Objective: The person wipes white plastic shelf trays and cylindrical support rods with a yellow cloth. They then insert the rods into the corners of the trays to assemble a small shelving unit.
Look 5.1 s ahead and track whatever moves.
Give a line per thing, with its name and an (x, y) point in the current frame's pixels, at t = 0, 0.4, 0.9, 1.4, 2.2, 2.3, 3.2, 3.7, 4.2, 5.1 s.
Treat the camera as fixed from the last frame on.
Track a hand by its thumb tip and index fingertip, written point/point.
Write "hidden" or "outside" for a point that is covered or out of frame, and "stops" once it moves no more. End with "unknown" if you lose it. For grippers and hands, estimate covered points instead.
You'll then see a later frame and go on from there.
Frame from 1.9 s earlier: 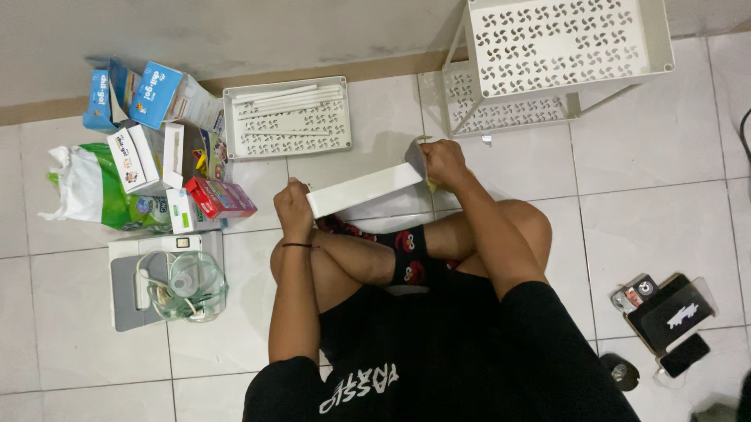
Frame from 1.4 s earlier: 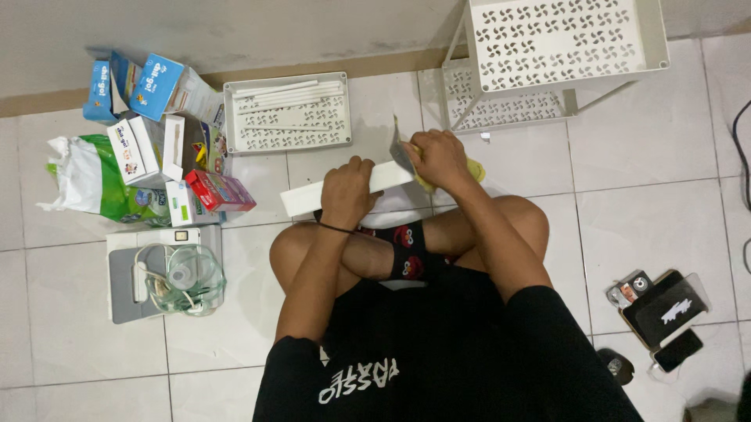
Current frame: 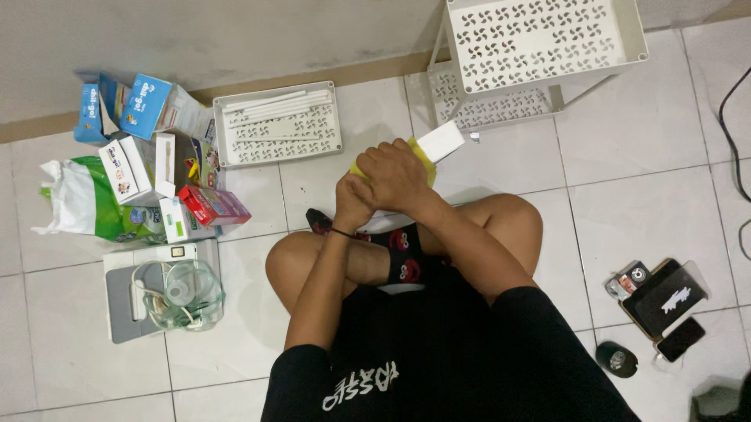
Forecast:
white perforated shelf tray: (408, 162) (411, 166) (389, 162) (386, 183) (360, 161) (370, 161) (386, 171) (373, 166) (357, 180) (355, 176)
yellow and grey cloth: (397, 166) (398, 173) (430, 140) (434, 173) (438, 135) (412, 133) (373, 164) (343, 174) (402, 153) (411, 167)
left hand: (379, 179)/(375, 175) (387, 199)/(382, 179) (386, 187)/(371, 175) (369, 200)/(336, 168) (325, 235)/(316, 198) (330, 236)/(325, 198) (341, 232)/(339, 193) (350, 228)/(344, 206) (337, 247)/(328, 208) (330, 240)/(314, 210)
right hand: (347, 180)/(367, 173) (361, 179)/(386, 175) (448, 110)/(436, 125) (448, 158)/(439, 157) (433, 145)/(441, 130) (405, 165)/(405, 141) (370, 171)/(361, 137) (345, 200)/(336, 162) (392, 129)/(396, 98) (414, 158)/(419, 154)

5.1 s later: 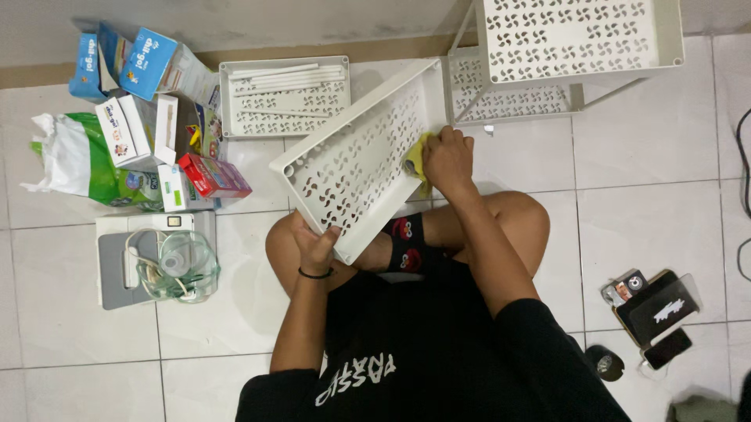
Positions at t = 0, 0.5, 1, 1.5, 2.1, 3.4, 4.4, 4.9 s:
white perforated shelf tray: (364, 162) (348, 140) (351, 149) (356, 152) (370, 145) (356, 159) (359, 133) (401, 155)
yellow and grey cloth: (420, 156) (353, 208) (389, 189) (379, 185) (379, 188) (415, 108) (411, 190) (413, 202)
left hand: (334, 227)/(318, 195) (333, 210)/(315, 181) (324, 219)/(312, 185) (330, 214)/(314, 186) (327, 224)/(312, 186) (320, 227)/(308, 192) (302, 179)/(298, 154) (337, 164)/(344, 150)
right hand: (424, 147)/(429, 144) (345, 224)/(346, 205) (393, 191)/(384, 179) (374, 199)/(375, 186) (381, 162)/(379, 150) (407, 110)/(405, 88) (414, 193)/(418, 199) outside/(490, 412)

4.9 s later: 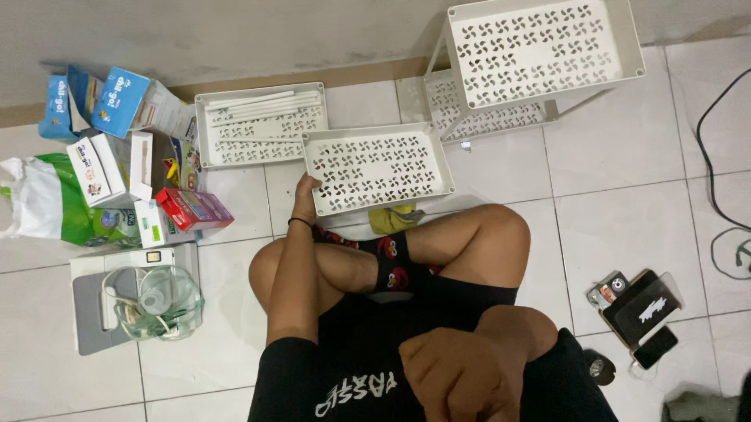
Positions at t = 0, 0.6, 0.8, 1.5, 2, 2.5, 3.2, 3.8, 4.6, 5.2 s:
yellow and grey cloth: (394, 218) (394, 218) (394, 218) (394, 212) (386, 196) (413, 205) (421, 195) (396, 192) (432, 172) (404, 182)
white support rod: (261, 141) (261, 141) (261, 141) (262, 116) (266, 90) (384, 193) (417, 184) (423, 163) (407, 212) (395, 190)
left hand: (317, 181)/(324, 167) (326, 193)/(317, 191) (297, 170)/(295, 168) (293, 147)/(289, 140) (299, 133)/(294, 122) (407, 212)/(403, 203) (401, 213)/(401, 205) (389, 215)/(386, 202) (376, 257)/(389, 274) (387, 238)/(388, 232)
right hand: outside/(474, 418) outside/(451, 417) (498, 402)/(494, 386) (404, 209)/(410, 207) (432, 190)/(431, 198) (426, 198)/(420, 182) (440, 179)/(435, 175) (419, 188)/(412, 180) (465, 151)/(451, 146) (441, 170)/(433, 158)

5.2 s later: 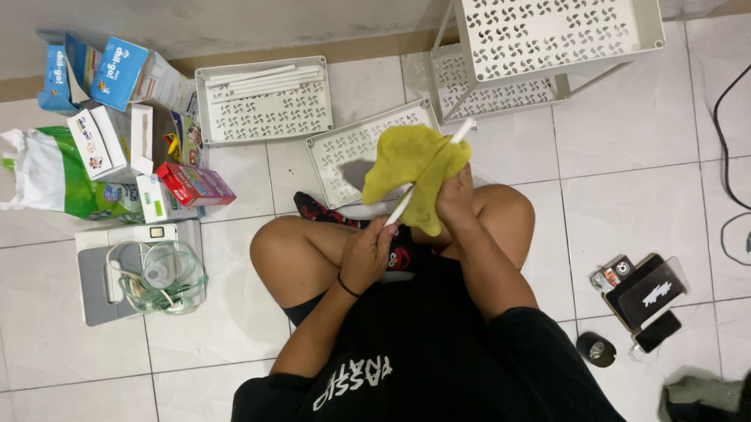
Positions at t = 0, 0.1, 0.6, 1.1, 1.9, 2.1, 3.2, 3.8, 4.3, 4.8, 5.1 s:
yellow and grey cloth: (413, 170) (407, 184) (385, 182) (367, 245) (373, 243) (375, 242) (419, 174) (413, 179) (404, 196) (501, 135) (469, 170)
white support rod: (425, 178) (432, 165) (355, 185) (296, 192) (337, 177) (345, 175) (343, 148) (435, 151) (428, 169) (397, 195) (393, 157)
left hand: (393, 227)/(395, 220) (390, 224)/(394, 216) (360, 185)/(357, 170) (248, 170)/(271, 166) (323, 160)/(345, 159) (335, 157)/(357, 157) (367, 176)/(370, 184) (388, 217)/(388, 218) (396, 227)/(383, 230) (363, 247)/(356, 252) (361, 218)/(366, 217)
right hand: (451, 159)/(443, 147) (430, 175)/(413, 171) (386, 201)/(389, 194) (374, 229)/(365, 228) (379, 227)/(367, 225) (384, 228)/(366, 223) (436, 179)/(434, 172) (416, 180)/(411, 172) (419, 183)/(406, 181) (540, 134)/(529, 127) (480, 171)/(484, 157)

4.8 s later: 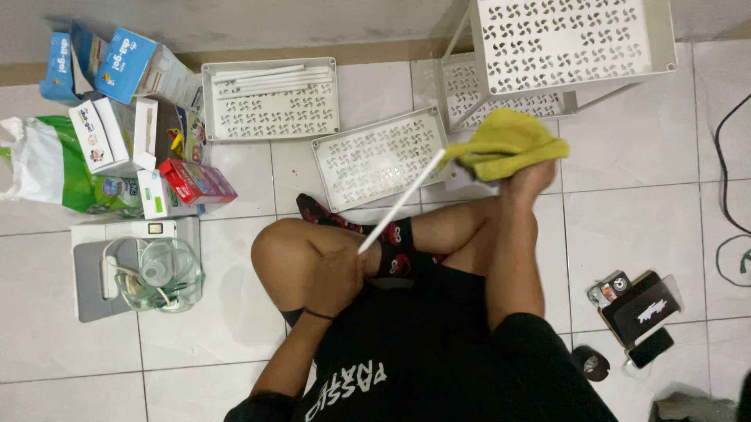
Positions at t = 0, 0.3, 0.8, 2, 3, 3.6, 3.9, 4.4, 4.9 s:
yellow and grey cloth: (505, 144) (472, 179) (477, 171) (477, 171) (456, 167) (452, 166) (451, 166) (461, 175) (426, 162)
white support rod: (401, 202) (399, 164) (586, 56) (531, 49) (501, 34) stops
white support rod: hidden hidden hidden hidden hidden (284, 96) (281, 110) (393, 142) (436, 173)
left hand: (366, 253)/(359, 258) (365, 224)/(370, 224) (483, 123)/(482, 86) (500, 97)/(493, 86) (282, 114)/(283, 102) (301, 104)/(300, 98) (304, 96)/(302, 85) (394, 155)/(397, 138) (444, 190)/(440, 169)
right hand: (543, 144)/(533, 137) (483, 180)/(488, 166) (551, 71)/(550, 63) (530, 48)/(554, 15) (464, 147)/(465, 141) (463, 146)/(463, 143) (464, 150)/(477, 137) (486, 151)/(484, 155) (461, 167)/(461, 172)

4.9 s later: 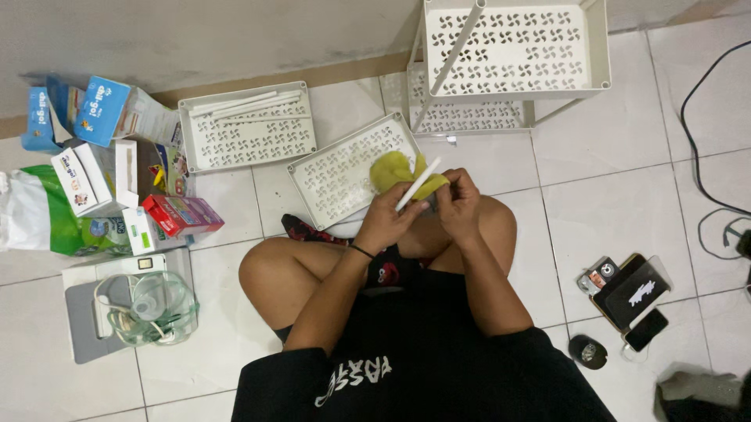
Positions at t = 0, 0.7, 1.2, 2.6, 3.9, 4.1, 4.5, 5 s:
yellow and grey cloth: (405, 176) (430, 210) (429, 184) (471, 177) (383, 209) (401, 217) (378, 214) (451, 179)
white support rod: (417, 185) (399, 187) (416, 181) (387, 225) (352, 204) (344, 225) (326, 250) (350, 206)
left hand: (425, 202)/(420, 181) (405, 198)/(404, 203) (408, 206)/(412, 199) (373, 238)/(385, 254) (337, 217)/(338, 203) (311, 218)/(336, 216) (251, 273)/(281, 264) (338, 208)/(349, 198)
right hand: (441, 177)/(441, 182) (453, 189)/(441, 192) (442, 196)/(430, 184) (498, 157)/(470, 150) (371, 220)/(378, 217) (349, 229)/(367, 228) (369, 244)/(382, 238) (446, 190)/(459, 163)

